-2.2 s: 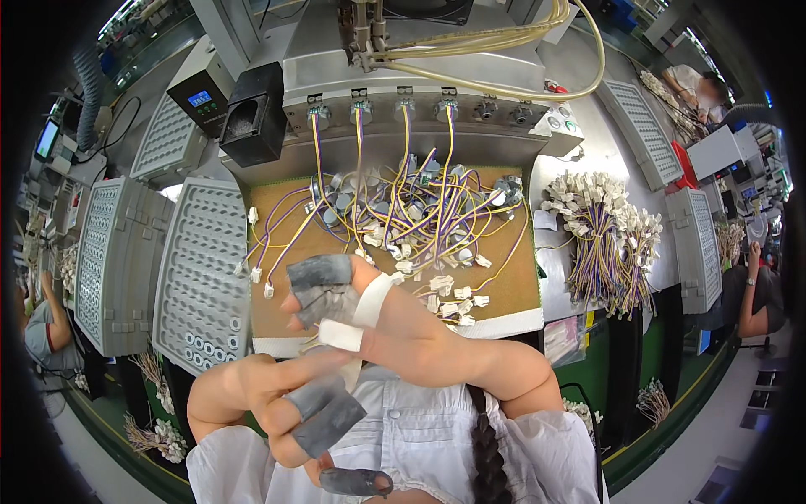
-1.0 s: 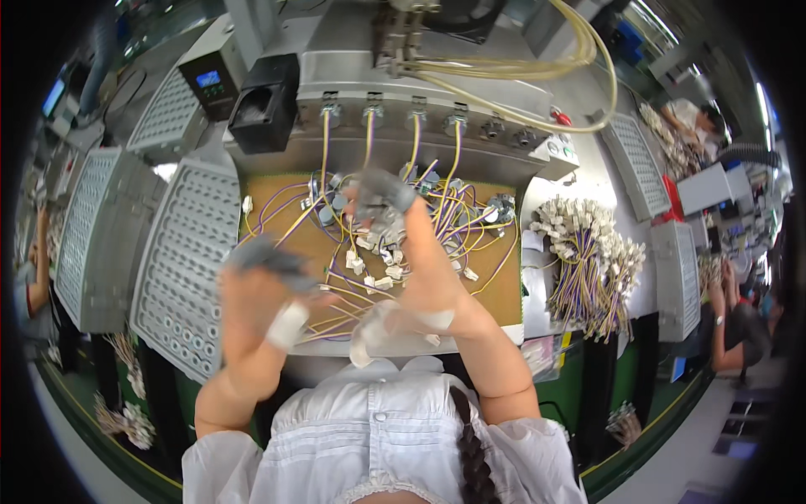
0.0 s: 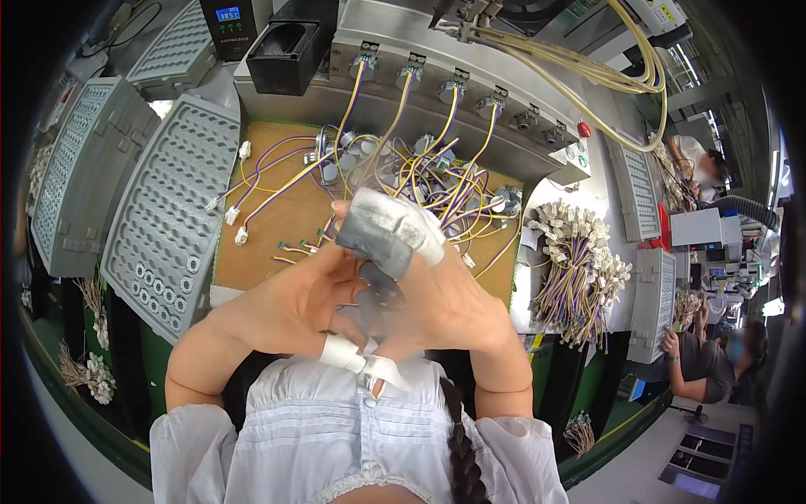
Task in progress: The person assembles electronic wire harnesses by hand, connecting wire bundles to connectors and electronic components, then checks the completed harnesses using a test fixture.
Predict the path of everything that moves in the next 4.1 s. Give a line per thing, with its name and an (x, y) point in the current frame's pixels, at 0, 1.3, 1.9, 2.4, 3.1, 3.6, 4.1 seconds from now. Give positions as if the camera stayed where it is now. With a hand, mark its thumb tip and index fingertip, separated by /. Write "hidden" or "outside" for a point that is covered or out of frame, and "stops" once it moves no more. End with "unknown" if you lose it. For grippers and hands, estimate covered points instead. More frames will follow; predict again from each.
left hand: (353, 368)/(389, 251) (347, 320)/(317, 184) (330, 303)/(256, 158) (343, 333)/(311, 191) (315, 304)/(233, 180) (357, 316)/(297, 181) (376, 321)/(337, 184)
right hand: (365, 373)/(360, 233) (355, 349)/(379, 206) (361, 350)/(389, 221) (359, 347)/(388, 211) (354, 340)/(390, 218) (359, 350)/(389, 212) (354, 341)/(387, 211)

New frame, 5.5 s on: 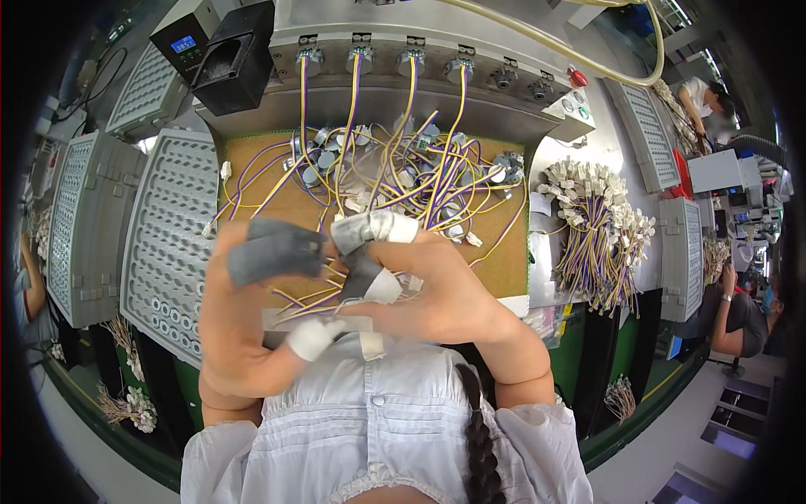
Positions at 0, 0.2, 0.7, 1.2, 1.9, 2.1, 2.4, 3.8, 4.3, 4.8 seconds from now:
left hand: (336, 324)/(294, 243) (356, 326)/(332, 229) (289, 364)/(202, 212) (364, 411)/(361, 358) (369, 328)/(285, 232) (376, 323)/(313, 230) (379, 317)/(328, 229) (359, 307)/(292, 217) (365, 307)/(293, 217) (376, 308)/(317, 216)
right hand: (353, 314)/(355, 279) (357, 321)/(359, 292) (345, 324)/(343, 299) (342, 314)/(337, 279) (354, 305)/(375, 287) (359, 296)/(380, 283) (366, 289)/(382, 277) (392, 254)/(392, 245) (400, 258)/(404, 252) (392, 230)/(389, 230)

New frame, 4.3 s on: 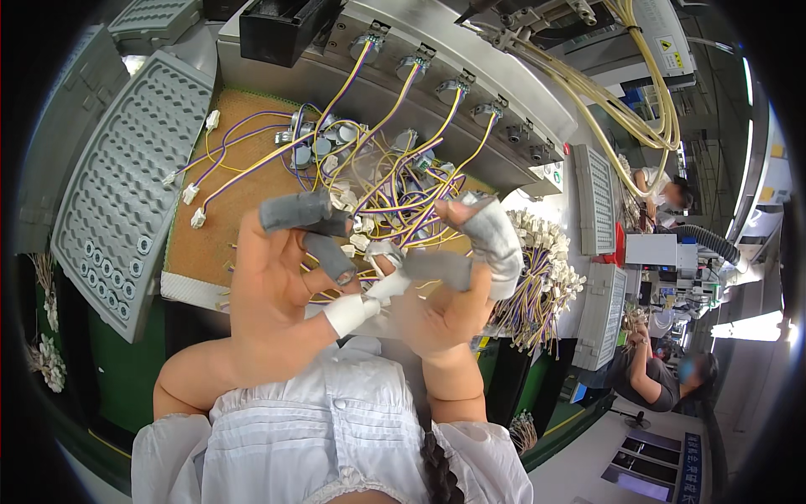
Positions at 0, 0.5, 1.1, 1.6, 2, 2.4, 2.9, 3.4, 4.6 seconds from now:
left hand: (361, 309)/(313, 199) (377, 313)/(337, 206) (377, 311)/(329, 210) (380, 302)/(334, 206) (368, 303)/(313, 194) (384, 283)/(338, 174) (312, 238)/(295, 141) (235, 229)/(242, 208) (132, 269)/(125, 243)
right hand: (394, 268)/(407, 263) (386, 238)/(390, 238) (390, 246)/(415, 251) (379, 261)/(409, 240) (419, 242)/(434, 195) (384, 236)/(391, 173) (396, 206)/(343, 151) (347, 211)/(352, 179) (424, 200)/(413, 199)

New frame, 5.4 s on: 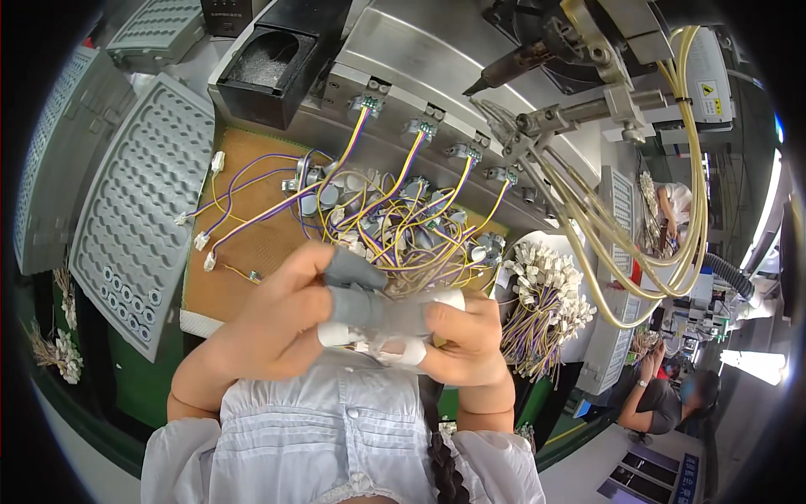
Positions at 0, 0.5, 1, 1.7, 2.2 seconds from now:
small round metal motor: (375, 323) (374, 311) (404, 319) (479, 265) hidden
yellow and purple wire harness with white connector: hidden hidden hidden (319, 313) (356, 313)
left hand: (349, 329)/(372, 307) (351, 318)/(361, 283) (351, 318)/(372, 298) (282, 272)/(293, 260) (299, 302)/(302, 291)
right hand: (377, 347)/(428, 340) (384, 334)/(420, 323) (402, 331)/(408, 327) (500, 275)/(473, 255) (535, 211)/(508, 203)

